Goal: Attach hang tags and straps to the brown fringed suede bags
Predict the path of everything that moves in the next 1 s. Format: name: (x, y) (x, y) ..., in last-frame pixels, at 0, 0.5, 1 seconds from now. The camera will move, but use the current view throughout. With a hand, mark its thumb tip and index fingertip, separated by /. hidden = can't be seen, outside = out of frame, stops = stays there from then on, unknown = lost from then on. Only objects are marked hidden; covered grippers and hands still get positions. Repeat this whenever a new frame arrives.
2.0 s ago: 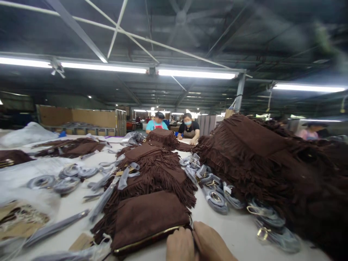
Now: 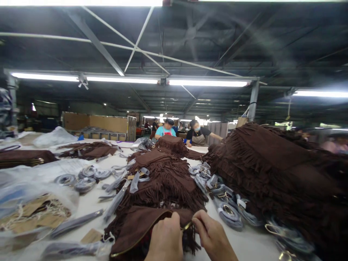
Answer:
left hand: (175, 231)/(177, 227) (170, 231)/(173, 233) (169, 236)/(171, 226)
right hand: (194, 215)/(195, 226) (192, 214)/(192, 225) (181, 219)/(181, 225)

